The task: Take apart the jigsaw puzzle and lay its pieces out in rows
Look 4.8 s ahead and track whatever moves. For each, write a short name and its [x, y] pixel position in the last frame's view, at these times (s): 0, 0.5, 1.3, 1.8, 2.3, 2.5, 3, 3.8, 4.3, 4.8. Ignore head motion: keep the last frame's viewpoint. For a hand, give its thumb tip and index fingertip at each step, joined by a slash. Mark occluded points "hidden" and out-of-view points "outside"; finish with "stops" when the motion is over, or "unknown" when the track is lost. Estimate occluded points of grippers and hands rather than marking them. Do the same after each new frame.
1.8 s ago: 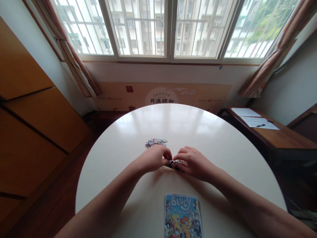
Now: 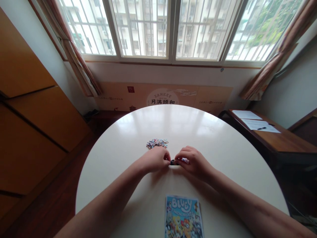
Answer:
small jigsaw piece: hidden hidden hidden hidden hidden hidden hidden [172, 165] [172, 165] [167, 151]
left hand: [167, 164]/[170, 166] [166, 160]/[167, 158] [156, 138]/[157, 138] [171, 156]/[171, 157] [171, 161]/[171, 165] [170, 162]/[171, 165] [172, 163]/[173, 164] [171, 161]/[171, 163] [172, 163]/[175, 165] [166, 150]/[166, 151]
right hand: [177, 161]/[176, 163] [176, 163]/[176, 164] [176, 163]/[176, 164] [177, 162]/[176, 164] [178, 162]/[172, 155] [177, 162]/[172, 148] [176, 164]/[172, 142] [175, 164]/[171, 143] [179, 166]/[175, 165] [179, 171]/[175, 172]

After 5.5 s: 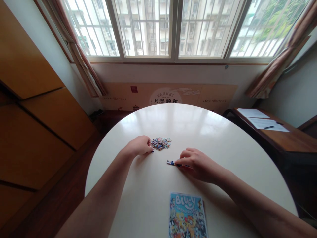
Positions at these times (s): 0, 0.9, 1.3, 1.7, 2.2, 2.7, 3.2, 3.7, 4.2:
small jigsaw piece: [169, 162] [169, 162] [168, 154] hidden hidden hidden hidden hidden hidden
left hand: [150, 151]/[149, 150] [167, 163]/[169, 162] [164, 153]/[165, 156] [151, 144]/[151, 147] [159, 152]/[160, 154] [173, 166]/[175, 166] [173, 165]/[174, 164] [161, 146]/[162, 147] [163, 147]/[163, 147]

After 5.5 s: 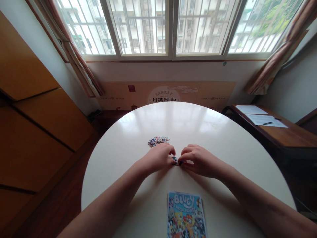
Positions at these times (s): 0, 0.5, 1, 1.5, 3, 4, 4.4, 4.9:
small jigsaw piece: [175, 159] [172, 155] [177, 151] [164, 141] hidden hidden hidden hidden
left hand: [174, 162]/[175, 159] [171, 152]/[170, 152] [176, 150]/[174, 149] [164, 145]/[163, 144] [159, 150]/[159, 151] [178, 165]/[179, 161] [176, 164]/[178, 161] [176, 160]/[178, 160]
right hand: [182, 165]/[179, 165] [183, 165]/[179, 166] [179, 153]/[179, 156] [180, 152]/[178, 152] [184, 154]/[180, 155] [186, 164]/[183, 162] stops

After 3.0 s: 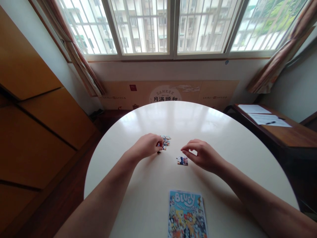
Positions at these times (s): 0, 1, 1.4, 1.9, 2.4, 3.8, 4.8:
joined jigsaw puzzle section: [182, 161] [182, 160] [182, 160] [182, 160] [181, 155] [180, 151] [176, 154]
left hand: [160, 149]/[160, 150] [179, 164]/[181, 160] [177, 162]/[179, 160] [177, 158]/[180, 159] [178, 154]/[178, 154] [170, 140]/[168, 143] [160, 132]/[158, 134]
right hand: [185, 153]/[182, 154] [188, 163]/[184, 161] [188, 163]/[185, 160] [187, 161]/[186, 159] [184, 157]/[183, 155] [183, 152]/[183, 150] [175, 154]/[176, 152]

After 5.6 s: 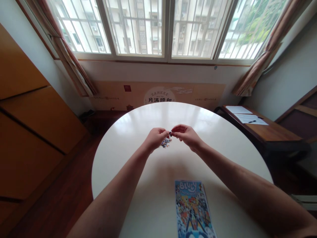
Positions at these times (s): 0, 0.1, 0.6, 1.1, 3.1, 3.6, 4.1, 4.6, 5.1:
pile of loose jigsaw pieces: [165, 142] [165, 142] [165, 142] [165, 142] [165, 142] [165, 142] [165, 142] [157, 141] [141, 137]
left hand: [168, 133]/[169, 138] [167, 132]/[168, 138] [168, 133]/[166, 139] [164, 132]/[163, 137] [144, 126]/[143, 133] [143, 125]/[142, 133] [133, 123]/[134, 128] [108, 122]/[108, 127] [102, 124]/[103, 128]

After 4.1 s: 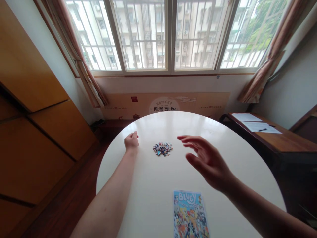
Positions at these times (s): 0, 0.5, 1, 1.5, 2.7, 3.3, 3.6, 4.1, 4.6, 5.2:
pile of loose jigsaw pieces: [162, 149] [159, 150] [144, 145] [131, 138] [167, 144] [170, 154] stops
left hand: [137, 132]/[138, 137] [115, 131]/[114, 136] [110, 133]/[110, 137] unknown
right hand: [189, 163]/[182, 147] [158, 159]/[156, 139] [139, 151]/[139, 137] [125, 141]/[128, 129] [183, 145]/[180, 141] [177, 159]/[170, 153] [175, 151]/[170, 138] [177, 166]/[167, 158] [177, 152]/[172, 139] [175, 155]/[170, 146]

